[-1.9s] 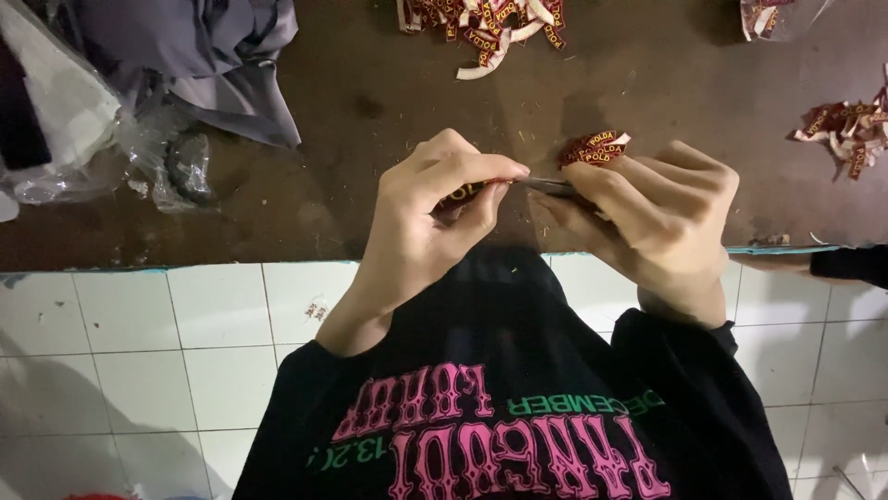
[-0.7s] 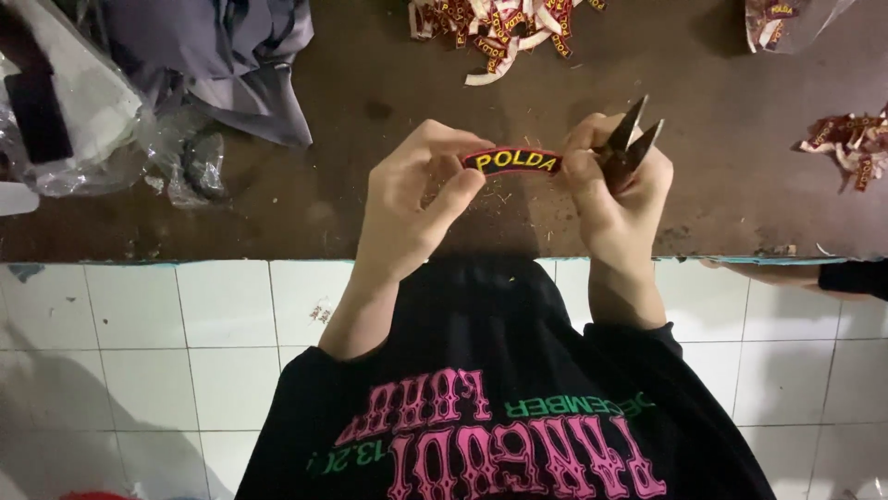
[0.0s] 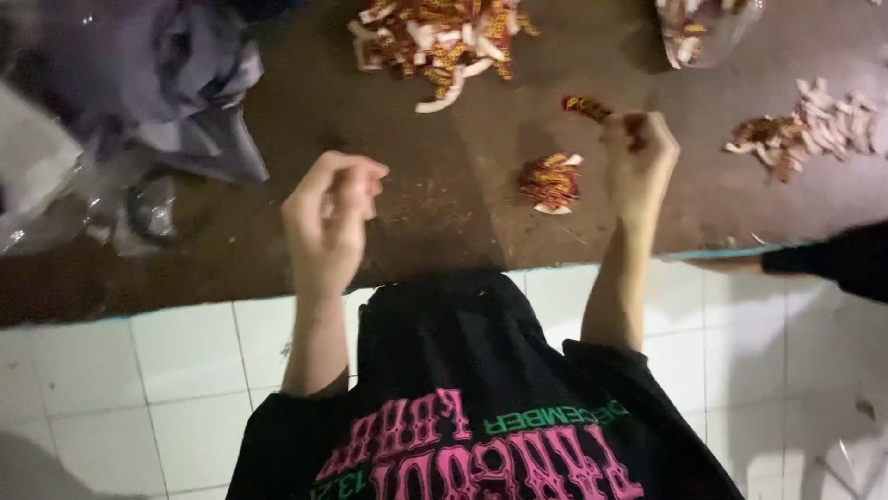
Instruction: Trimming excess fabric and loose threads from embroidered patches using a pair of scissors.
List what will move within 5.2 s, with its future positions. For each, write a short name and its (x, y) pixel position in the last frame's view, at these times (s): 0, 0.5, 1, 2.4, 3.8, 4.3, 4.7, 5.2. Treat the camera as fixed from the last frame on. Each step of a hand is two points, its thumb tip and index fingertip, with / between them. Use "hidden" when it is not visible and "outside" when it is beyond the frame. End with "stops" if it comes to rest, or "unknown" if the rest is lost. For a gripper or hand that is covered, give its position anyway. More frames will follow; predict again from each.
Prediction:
small metal thread snips: (635, 135) hidden hidden (504, 184) (599, 98) (533, 147) (544, 152) (521, 146)
curved POLDA embroidered patch: (590, 108) (555, 187) hidden hidden hidden hidden hidden hidden
curved POLDA embroidered patch: hidden hidden hidden (469, 176) (493, 116) (499, 111) (505, 118) (496, 130)
left hand: (362, 169)/(383, 174) (409, 227)/(422, 229) (447, 233)/(454, 237) (476, 192)/(456, 186) (455, 121)/(480, 108) (461, 129)/(486, 105) (463, 132)/(486, 112) (473, 144)/(494, 123)
right hand: (616, 122)/(617, 128) (569, 167)/(569, 167) (494, 129)/(505, 120) (473, 201)/(468, 180) (565, 66)/(543, 65) (504, 164)/(535, 141) (517, 162)/(541, 169) (497, 162)/(502, 174)

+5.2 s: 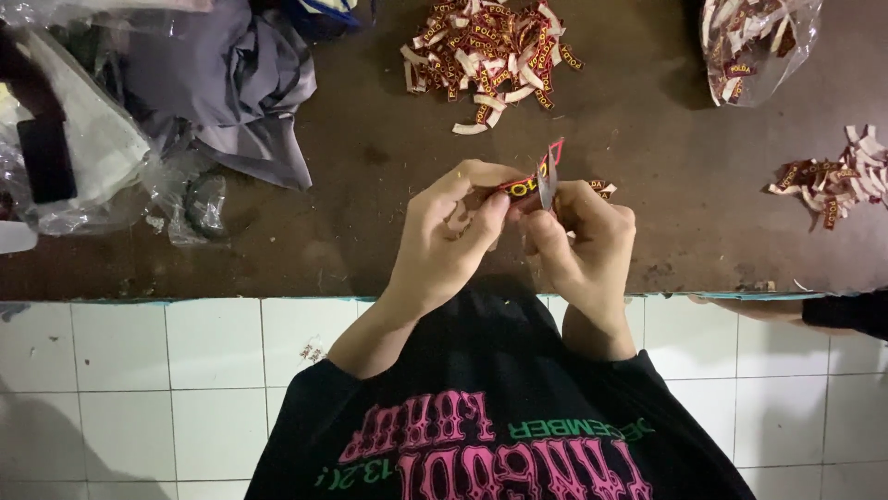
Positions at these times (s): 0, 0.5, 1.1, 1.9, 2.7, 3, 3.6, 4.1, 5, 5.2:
small metal thread snips: (548, 194) (547, 185) (546, 185) (556, 200) (591, 187) (584, 179) (537, 198) (532, 193) (529, 189) (522, 191)
curved POLDA embroidered patch: (529, 183) (532, 178) (524, 164) (522, 162) (525, 174) (511, 176) (480, 158) (480, 165) (475, 163) (483, 166)
left hand: (507, 195)/(526, 176) (512, 193)/(536, 176) (498, 184)/(522, 163) (493, 186)/(515, 158) (501, 192)/(518, 178) (502, 188)/(509, 182) (478, 171)/(487, 159) (475, 177)/(485, 171) (469, 178)/(480, 169) (478, 181)/(488, 172)
right hand: (526, 209)/(529, 219) (536, 198)/(531, 207) (534, 197)/(538, 208) (537, 206)/(549, 191) (545, 173)/(556, 175) (546, 153)/(542, 168) (509, 212)/(536, 190) (506, 208)/(529, 184) (514, 204)/(527, 180) (499, 210)/(521, 173)

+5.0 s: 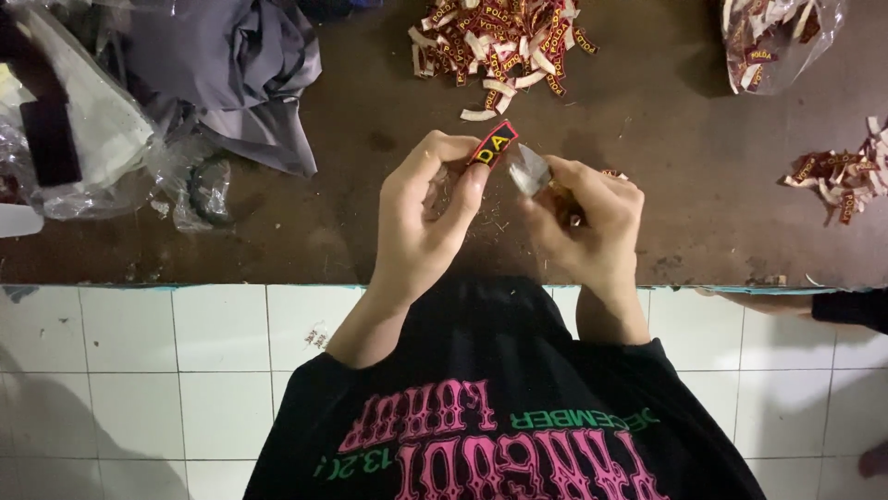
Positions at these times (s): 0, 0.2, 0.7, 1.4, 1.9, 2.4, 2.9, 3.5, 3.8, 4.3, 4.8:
small metal thread snips: (540, 181) (533, 183) (535, 183) (524, 181) (556, 178) (547, 184) (576, 185) (642, 148) (630, 152) (552, 184) (547, 185)
curved POLDA embroidered patch: (486, 154) (494, 157) (493, 159) (503, 170) (487, 155) (494, 164) (493, 165) (552, 176) (534, 169) (529, 156) (529, 169)
left hand: (480, 170)/(491, 160) (489, 173)/(499, 164) (483, 175)/(494, 166) (490, 174)/(494, 173) (478, 167)/(496, 138) (480, 175)/(503, 147) (479, 174)/(499, 153) (446, 159)/(499, 191) (508, 188)/(518, 179) (486, 169)/(506, 157) (502, 176)/(519, 170)
right hand: (524, 197)/(538, 171) (508, 203)/(532, 164) (517, 195)/(528, 179) (525, 178)/(529, 166) (533, 188)/(563, 167) (530, 193)/(549, 182) (555, 197)/(566, 195) (597, 126)/(587, 174) (578, 137)/(569, 182) (525, 195)/(560, 182) (523, 197)/(557, 182)

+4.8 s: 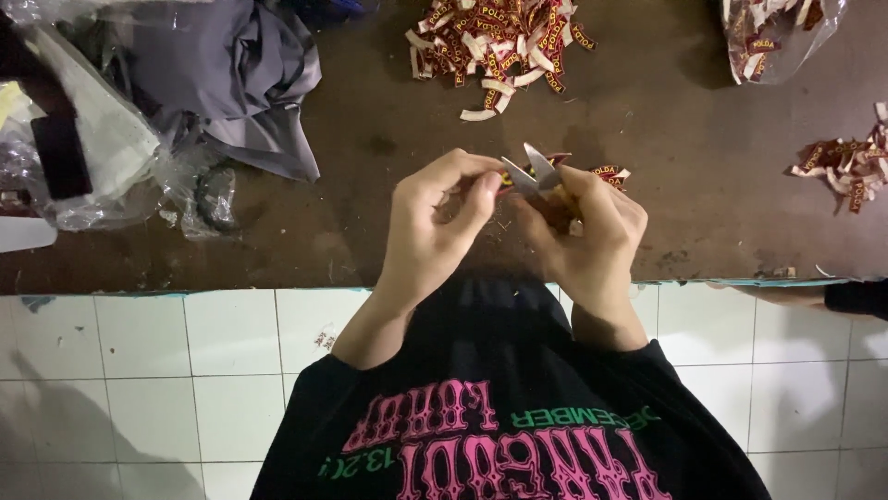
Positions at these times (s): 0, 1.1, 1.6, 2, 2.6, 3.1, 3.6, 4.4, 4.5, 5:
small metal thread snips: (542, 183) (556, 202) (552, 201) (548, 202) (534, 202) (513, 197) (516, 204) (522, 208) (521, 207) (529, 208)
curved POLDA embroidered patch: (522, 169) (524, 175) (521, 172) (524, 173) (512, 172) (493, 170) stops
left hand: (495, 177)/(512, 170) (496, 199)/(504, 183) (490, 196)/(498, 180) (488, 190)/(495, 178) (479, 193)/(485, 179) (468, 197)/(475, 182) (461, 197)/(475, 186) stops
right hand: (519, 196)/(552, 181) (534, 215)/(560, 195) (526, 214)/(554, 197) (517, 217)/(548, 195) (506, 221)/(540, 198) (489, 209)/(514, 194) (494, 218)/(518, 198) (503, 214)/(526, 202) (508, 215)/(527, 202) (503, 222)/(532, 201)

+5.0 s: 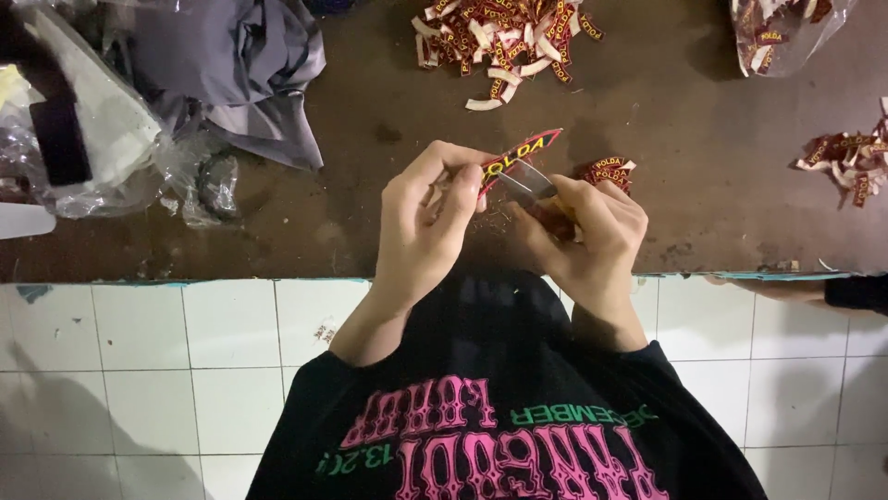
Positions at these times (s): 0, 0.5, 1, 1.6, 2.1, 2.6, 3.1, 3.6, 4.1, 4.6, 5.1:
small metal thread snips: (542, 192) (555, 191) (546, 186) (560, 180) (551, 176) (540, 177) (538, 180) (546, 181) (545, 185) (572, 175) (654, 142)
curved POLDA embroidered patch: (515, 154) (522, 156) (539, 161) (536, 144) (537, 145) (527, 151) (527, 158) (529, 149) (531, 150) (534, 156) (554, 165)
left hand: (476, 175)/(495, 166) (484, 177)/(497, 166) (504, 200)/(513, 172) (499, 175)/(505, 162) (500, 170)/(512, 154) (493, 165)/(502, 174) (498, 174)/(502, 189) (508, 190)/(521, 180) (501, 188)/(519, 164) (501, 187)/(510, 173) (510, 188)/(519, 176)
right hand: (516, 206)/(546, 185) (534, 211)/(551, 191) (520, 204)/(546, 176) (536, 195)/(564, 174) (528, 189)/(558, 172) (515, 198)/(545, 172) (515, 207)/(538, 171) (534, 199)/(540, 180) (532, 204)/(544, 184) (556, 194)/(576, 185) (581, 146)/(576, 168)

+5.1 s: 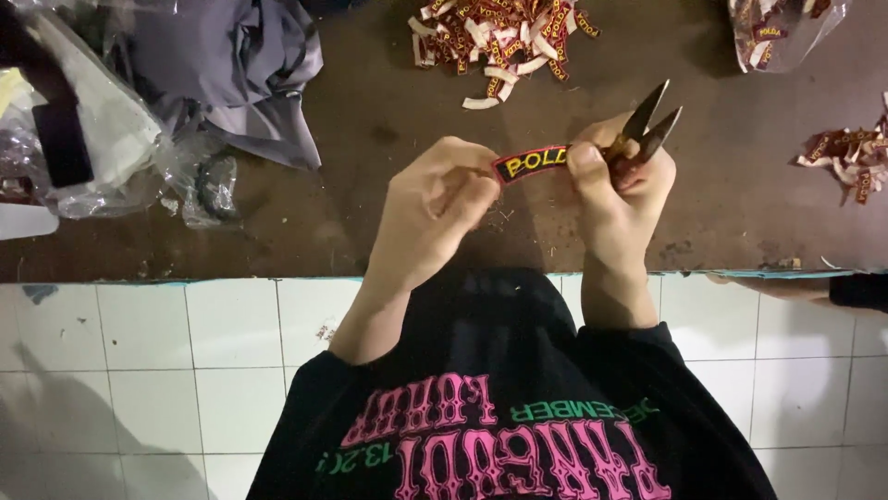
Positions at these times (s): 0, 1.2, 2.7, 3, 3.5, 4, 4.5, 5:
small metal thread snips: (640, 136) (553, 201) (556, 188) (547, 184) (528, 282) (541, 174) (529, 168) (530, 174)
curved POLDA embroidered patch: (540, 160) (506, 141) (505, 146) (505, 155) (509, 132) (522, 141) (526, 141) (523, 131)
left hand: (495, 182)/(505, 171) (494, 176)/(499, 176) (500, 174)/(501, 168) (491, 173)/(494, 172) (471, 139)/(472, 154) (483, 156)/(486, 144) (486, 164)/(497, 159) (485, 164)/(496, 159)
right hand: (567, 141)/(563, 163) (511, 169)/(509, 165) (519, 159)/(516, 165) (524, 152)/(517, 171) (485, 245)/(487, 246) (516, 192)/(549, 163) (513, 188)/(535, 161) (511, 196)/(533, 162)

